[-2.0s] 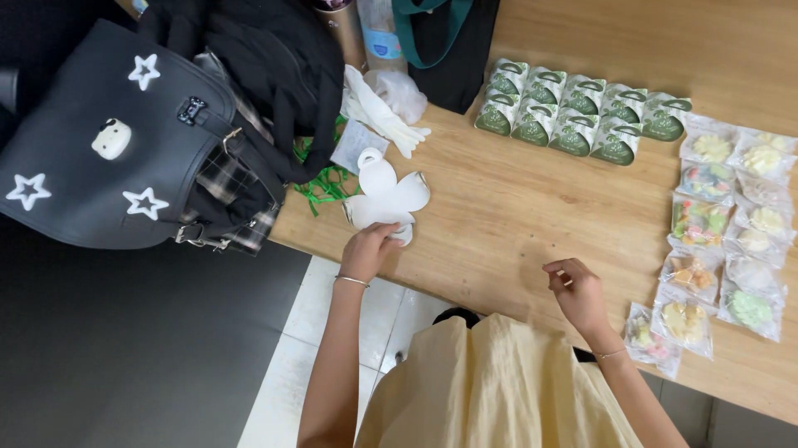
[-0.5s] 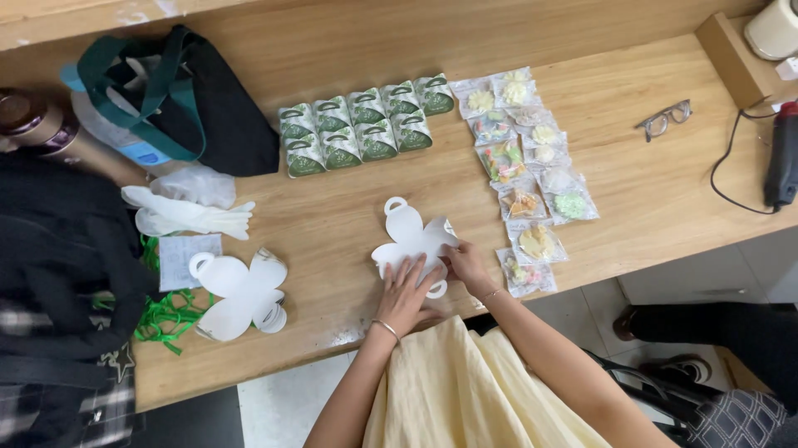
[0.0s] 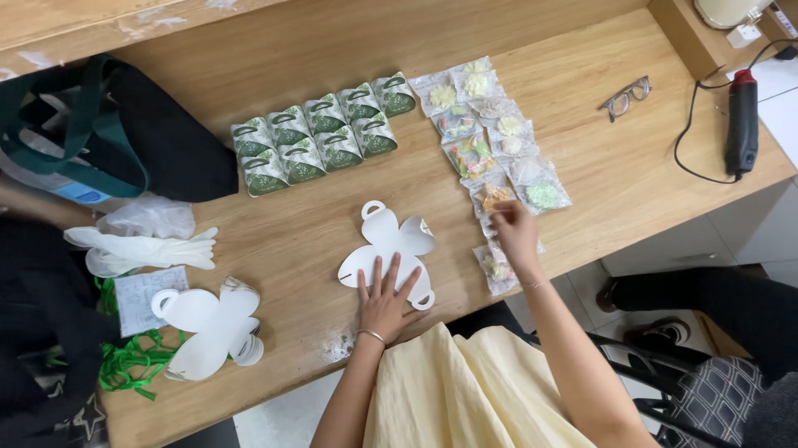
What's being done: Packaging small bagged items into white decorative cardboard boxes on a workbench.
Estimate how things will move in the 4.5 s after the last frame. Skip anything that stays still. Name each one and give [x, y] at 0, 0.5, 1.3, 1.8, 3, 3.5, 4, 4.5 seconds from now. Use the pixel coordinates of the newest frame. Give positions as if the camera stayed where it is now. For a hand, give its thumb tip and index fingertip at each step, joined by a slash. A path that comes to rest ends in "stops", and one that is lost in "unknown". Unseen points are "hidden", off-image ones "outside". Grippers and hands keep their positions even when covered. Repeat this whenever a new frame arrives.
white and green folding gift box: [388, 255] [392, 249] [392, 253] [359, 289] stops
bagged green flower: [542, 194] [541, 188] [567, 197] [432, 235] [412, 281] [420, 296] [429, 307] [442, 320]
left hand: [427, 313]/[419, 268] [429, 311]/[420, 266] [426, 324]/[423, 269] [409, 248]/[398, 218] [431, 292]/[398, 233] [435, 307]/[403, 242] [442, 315]/[400, 240] [447, 321]/[427, 286]
right hand: [498, 213]/[495, 206] [534, 188]/[581, 179] [558, 203]/[577, 197] [437, 243]/[446, 220] [418, 213]/[426, 207] [402, 249]/[410, 252] [399, 269]/[389, 266] [408, 291]/[385, 299]

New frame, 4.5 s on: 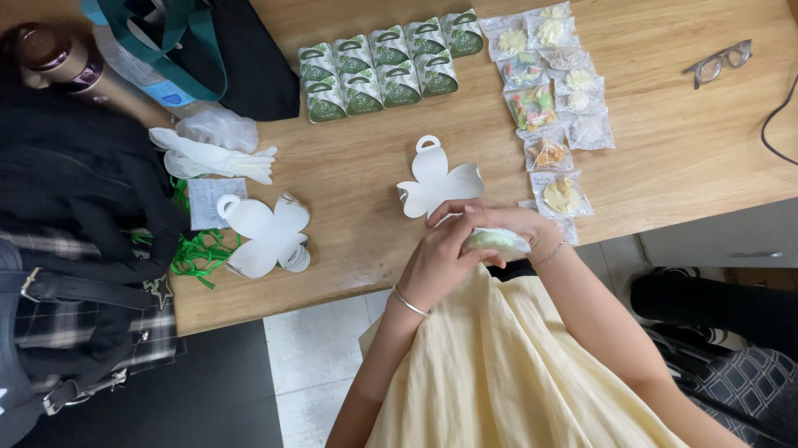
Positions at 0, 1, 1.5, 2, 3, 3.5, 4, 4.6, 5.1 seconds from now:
bagged green flower: [496, 241] [459, 185] [448, 183] [447, 187] [450, 198] hidden hidden hidden hidden
left hand: [494, 254]/[482, 216] [451, 200]/[453, 202] [425, 161]/[398, 138] [442, 188]/[436, 166] [441, 201]/[423, 192] [454, 215]/[431, 178] [465, 223]/[430, 185] [421, 205]/[408, 177] [439, 206]/[438, 198]
right hand: [464, 216]/[435, 226] [470, 191]/[454, 185] [447, 185]/[455, 188] [446, 190]/[455, 183] [455, 196]/[463, 178] [453, 208]/[467, 188] [466, 202]/[467, 194] [460, 199]/[455, 193] [457, 200]/[453, 193]

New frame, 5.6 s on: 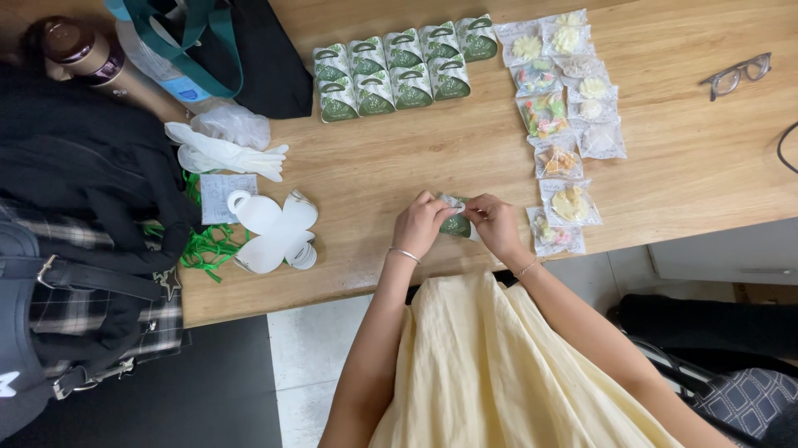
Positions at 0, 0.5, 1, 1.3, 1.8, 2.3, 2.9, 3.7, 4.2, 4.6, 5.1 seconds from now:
white and green folding gift box: [455, 217] [462, 220] [460, 219] [463, 215] [464, 214] [463, 213] [456, 219] [500, 85] [484, 76] stops
left hand: [455, 211]/[449, 207] [460, 215]/[454, 209] [455, 215]/[446, 205] [450, 209]/[447, 204] [455, 210]/[454, 207] [456, 216]/[454, 212] [466, 247]/[440, 195] [451, 248]/[439, 207] [451, 246]/[443, 209] [446, 243]/[435, 205] [312, 275]/[286, 245]
right hand: [466, 211]/[466, 207] [467, 221]/[463, 209] [473, 224]/[477, 206] [486, 229]/[497, 197] [461, 216]/[471, 193] [459, 217]/[463, 200] [458, 223]/[455, 217] [508, 83]/[507, 76] [491, 72]/[489, 62] [512, 94]/[514, 77] [469, 195]/[462, 191]

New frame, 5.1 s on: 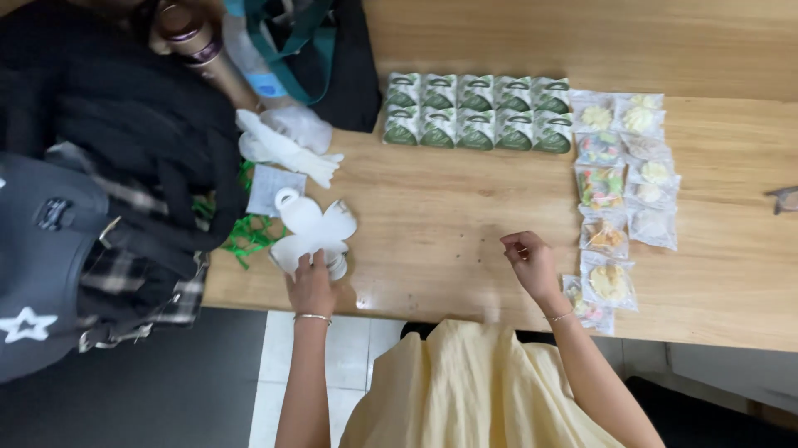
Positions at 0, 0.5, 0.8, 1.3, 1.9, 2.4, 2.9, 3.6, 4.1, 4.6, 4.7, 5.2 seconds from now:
white and green folding gift box: [313, 233] [314, 240] [316, 227] [371, 192] [495, 234] [490, 240] [491, 236] [492, 238] [503, 238] stops
bagged white flower: [652, 227] [652, 227] [652, 227] [652, 227] [652, 227] [652, 227] [645, 221] [670, 242] [562, 244] [539, 267] [529, 272] [535, 284]
left hand: [338, 284]/[321, 248] [336, 266]/[331, 260] [330, 254]/[324, 251] [357, 218]/[353, 217] [488, 278]/[490, 272] [498, 312]/[501, 266] [503, 305]/[504, 264] [497, 306]/[504, 267] [556, 266]/[531, 206] [543, 297]/[537, 260] [541, 302]/[540, 266] [539, 313]/[537, 279]
right hand: [511, 246]/[505, 240] [500, 262]/[491, 255] [501, 265]/[493, 259] [497, 264]/[489, 257] [503, 263]/[502, 254] [519, 254]/[512, 239] [640, 205]/[691, 214] [662, 237]/[701, 245] [557, 254]/[579, 233] [536, 267]/[576, 233] [527, 267]/[548, 260] [551, 260]/[550, 269]

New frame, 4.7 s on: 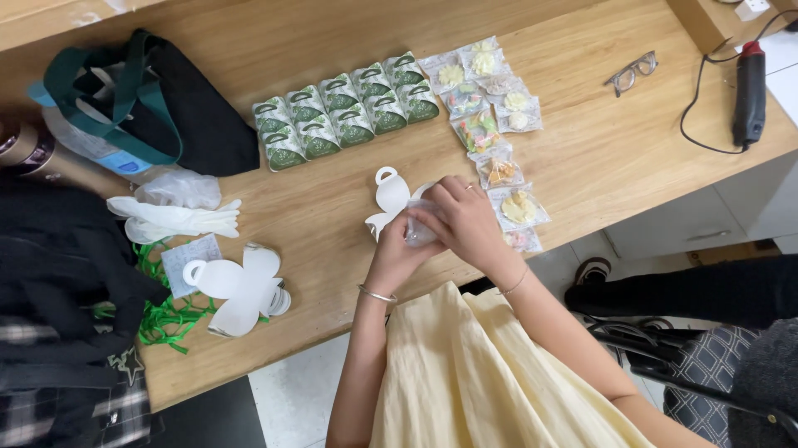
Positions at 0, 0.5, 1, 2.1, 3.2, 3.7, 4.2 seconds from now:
bagged white flower: [424, 220] [434, 228] [439, 236] [433, 223] [417, 174] [398, 195] [396, 197]
left hand: [447, 242]/[434, 211] [446, 252]/[436, 224] [449, 256]/[442, 224] [449, 238]/[431, 221] [358, 183]/[337, 173] [403, 206]/[385, 182] [405, 210]/[389, 191]
right hand: [414, 216]/[429, 202] [433, 201]/[440, 209] [428, 213]/[428, 216] [461, 198]/[433, 211] [420, 173]/[417, 168] [405, 202]/[409, 196] [402, 189]/[410, 186]

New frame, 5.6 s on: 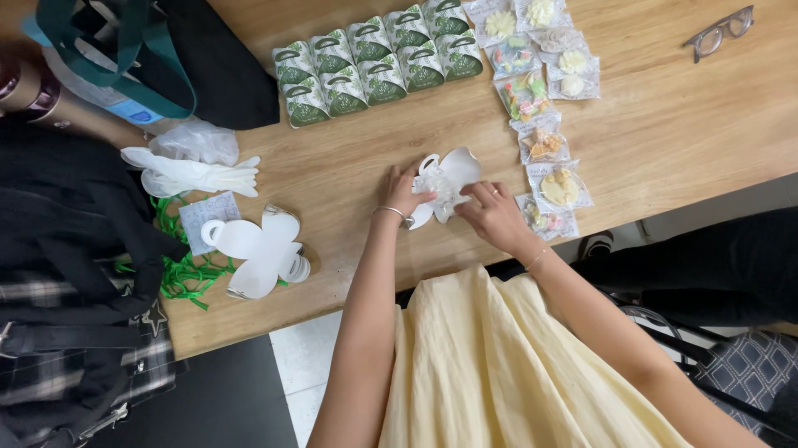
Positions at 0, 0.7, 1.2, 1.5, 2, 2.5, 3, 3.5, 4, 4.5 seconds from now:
white and green folding gift box: [443, 189] [438, 194] [434, 219] [437, 224] [441, 222] [448, 217] [447, 217] [444, 211] stops
left hand: [435, 199]/[423, 158] [423, 216]/[409, 185] [422, 222]/[415, 207] [431, 223]/[427, 215] [435, 225]/[433, 219] [439, 225]/[433, 219] [438, 224]/[433, 219] [436, 216]/[429, 214] stops
right hand: [461, 217]/[458, 211] [446, 199]/[442, 195] [432, 217]/[431, 210] [437, 219]/[437, 210] [447, 227]/[441, 201] [450, 223]/[441, 212] [455, 218]/[447, 207] [467, 199]/[463, 178] [444, 215]/[439, 200] [441, 217]/[439, 201]

